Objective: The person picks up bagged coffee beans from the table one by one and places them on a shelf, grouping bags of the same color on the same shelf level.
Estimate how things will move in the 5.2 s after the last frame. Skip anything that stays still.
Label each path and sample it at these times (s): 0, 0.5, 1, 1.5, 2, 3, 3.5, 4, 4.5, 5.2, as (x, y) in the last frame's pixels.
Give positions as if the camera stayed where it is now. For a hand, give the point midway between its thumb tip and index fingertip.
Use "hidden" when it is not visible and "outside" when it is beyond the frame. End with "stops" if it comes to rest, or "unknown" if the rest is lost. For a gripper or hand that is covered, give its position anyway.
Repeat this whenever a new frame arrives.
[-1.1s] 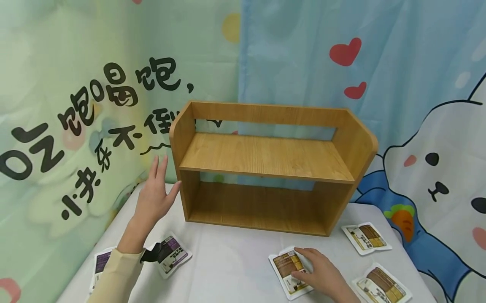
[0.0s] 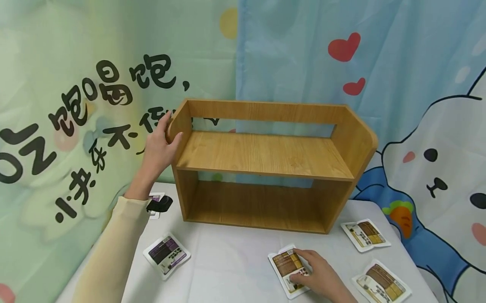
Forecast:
yellow and brown coffee bag: (290, 270) (290, 271) (289, 272) (282, 252) (272, 225) (232, 149) (217, 142) (211, 145) (217, 146) (212, 148)
right hand: (303, 256) (302, 255) (298, 255) (292, 235) (283, 209) (247, 139) (234, 133) (229, 137) (234, 139) (229, 143)

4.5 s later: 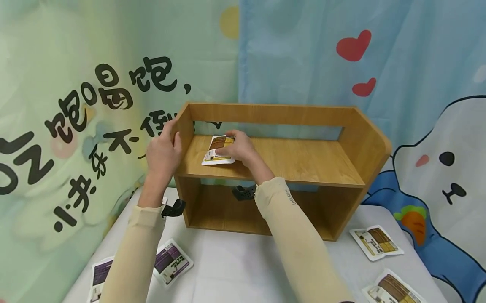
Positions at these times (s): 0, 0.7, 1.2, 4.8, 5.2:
yellow and brown coffee bag: (393, 292) (393, 292) (393, 292) (384, 291) (375, 287)
right hand: (237, 143) (232, 146) (231, 145) (398, 275) (386, 268)

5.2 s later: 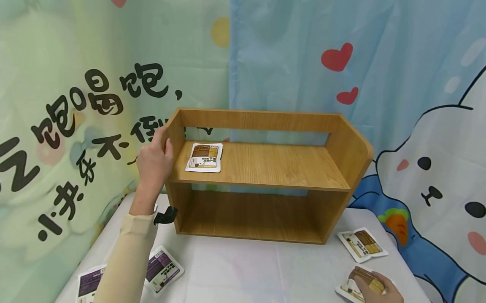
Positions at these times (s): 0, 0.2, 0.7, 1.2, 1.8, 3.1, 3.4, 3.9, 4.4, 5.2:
yellow and brown coffee bag: (362, 287) (349, 272) (326, 235) (304, 212) (283, 180) (253, 156) stops
right hand: (373, 268) (358, 251) (334, 217) (313, 196) (294, 169) (268, 148) (268, 150) (269, 152) (270, 150) (293, 159)

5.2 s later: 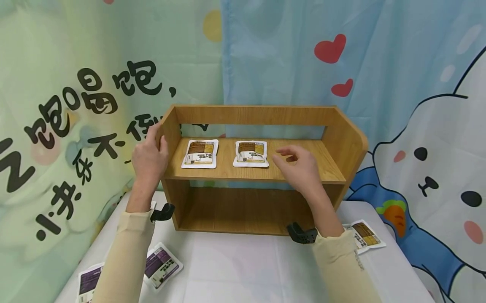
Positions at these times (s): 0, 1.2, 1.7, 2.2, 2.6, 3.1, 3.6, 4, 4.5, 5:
yellow and brown coffee bag: (362, 236) (362, 236) (362, 236) (359, 236) (358, 236) (359, 234) (366, 235) (368, 241) (336, 202) (314, 156)
right hand: (288, 154) (355, 200) (362, 218) (374, 227) (374, 229) (372, 224) (377, 222) (375, 219) (345, 185) (323, 145)

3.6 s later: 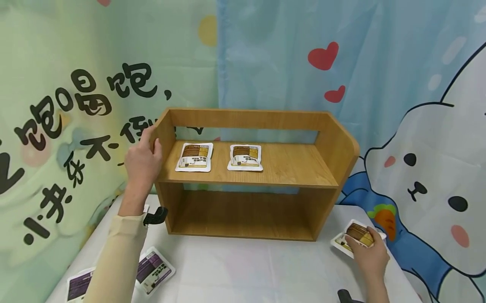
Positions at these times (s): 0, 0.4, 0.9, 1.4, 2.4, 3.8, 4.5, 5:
yellow and brown coffee bag: (358, 238) (359, 244) (328, 205) (307, 160) (290, 157) stops
left hand: (179, 133) (178, 132) (178, 133) (180, 134) (178, 134) (179, 135) (179, 134) (164, 159)
right hand: (369, 226) (366, 223) (337, 189) (316, 150) (300, 148) (322, 135) (354, 139) (354, 140)

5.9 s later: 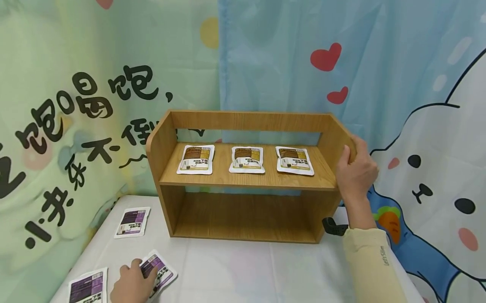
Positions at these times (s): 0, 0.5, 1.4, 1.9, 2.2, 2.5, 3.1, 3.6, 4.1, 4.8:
purple coffee bag: (154, 274) (154, 273) (166, 262) (185, 251) (192, 240) (197, 231) (205, 216) (204, 211) stops
left hand: (170, 259) (173, 266) (191, 254) (207, 245) (214, 234) (218, 225) (225, 211) (225, 205) (222, 203) (221, 204)

